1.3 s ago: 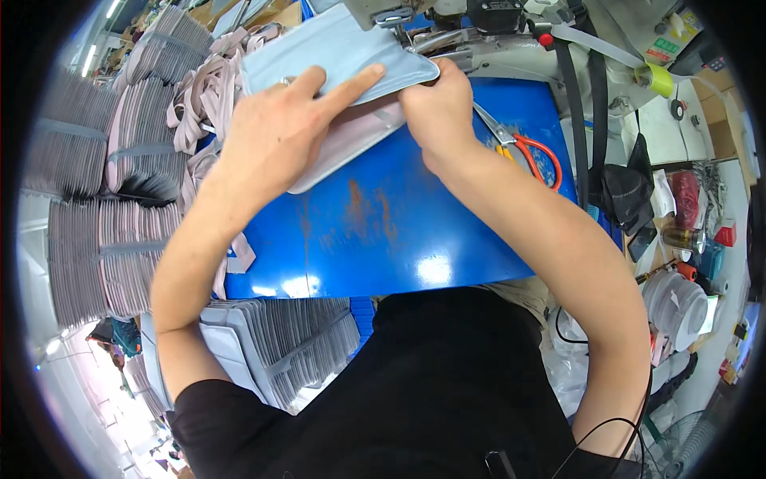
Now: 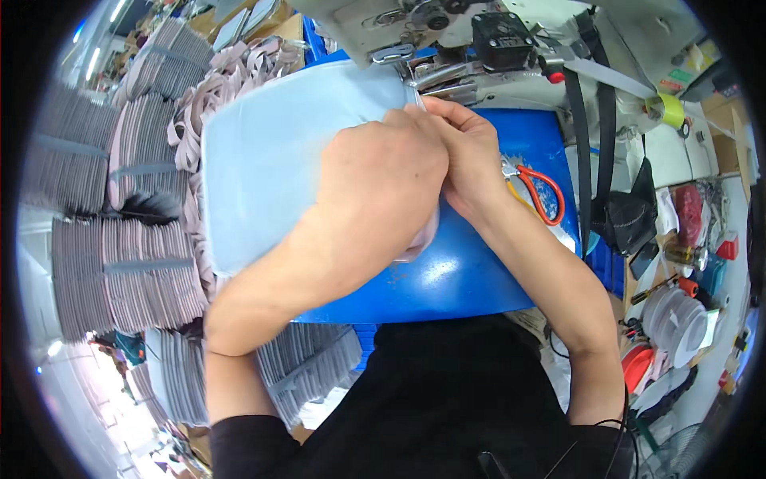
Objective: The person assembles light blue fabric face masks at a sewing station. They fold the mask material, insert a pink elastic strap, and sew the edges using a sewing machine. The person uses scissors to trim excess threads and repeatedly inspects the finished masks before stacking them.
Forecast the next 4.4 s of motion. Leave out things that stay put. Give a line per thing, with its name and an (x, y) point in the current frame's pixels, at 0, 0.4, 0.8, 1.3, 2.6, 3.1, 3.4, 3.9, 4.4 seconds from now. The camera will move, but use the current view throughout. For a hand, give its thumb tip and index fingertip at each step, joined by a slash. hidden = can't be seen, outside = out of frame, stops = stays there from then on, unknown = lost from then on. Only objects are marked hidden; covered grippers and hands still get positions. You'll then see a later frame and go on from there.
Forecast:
light blue fabric pouch: (309, 162) (366, 165) (337, 151) (326, 112) (277, 154) (392, 196) (386, 191) (362, 183) (333, 183)
left hand: (403, 164)/(401, 140) (419, 207)/(429, 165) (408, 181)/(430, 167) (382, 124)/(405, 88) (373, 125)/(391, 96) (418, 131)/(410, 106) (319, 172)/(297, 150) (282, 187)/(275, 161) (263, 184)/(253, 166)
right hand: (417, 113)/(413, 103) (445, 199)/(441, 174) (431, 164)/(423, 152) (407, 104)/(407, 102) (408, 102)/(407, 103) (426, 132)/(424, 126) (428, 165)/(422, 145) (431, 118)/(410, 113) (504, 78)/(500, 102)

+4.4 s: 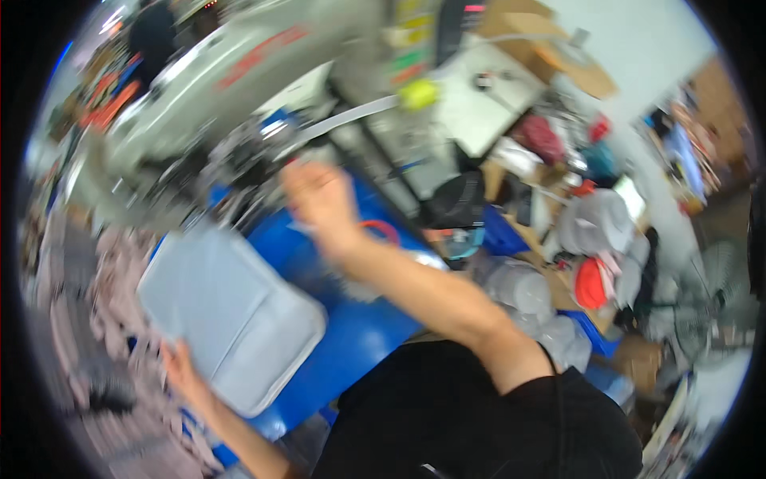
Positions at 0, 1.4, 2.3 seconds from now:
light blue fabric pouch: (230, 317) (195, 260) (223, 312)
scissors with red and yellow handles: (373, 235) (373, 235) (357, 229)
left hand: (181, 342)/(168, 330) (159, 291)/(144, 275) (217, 353)/(197, 339)
right hand: (282, 179)/(291, 196) outside (372, 254)/(360, 219)

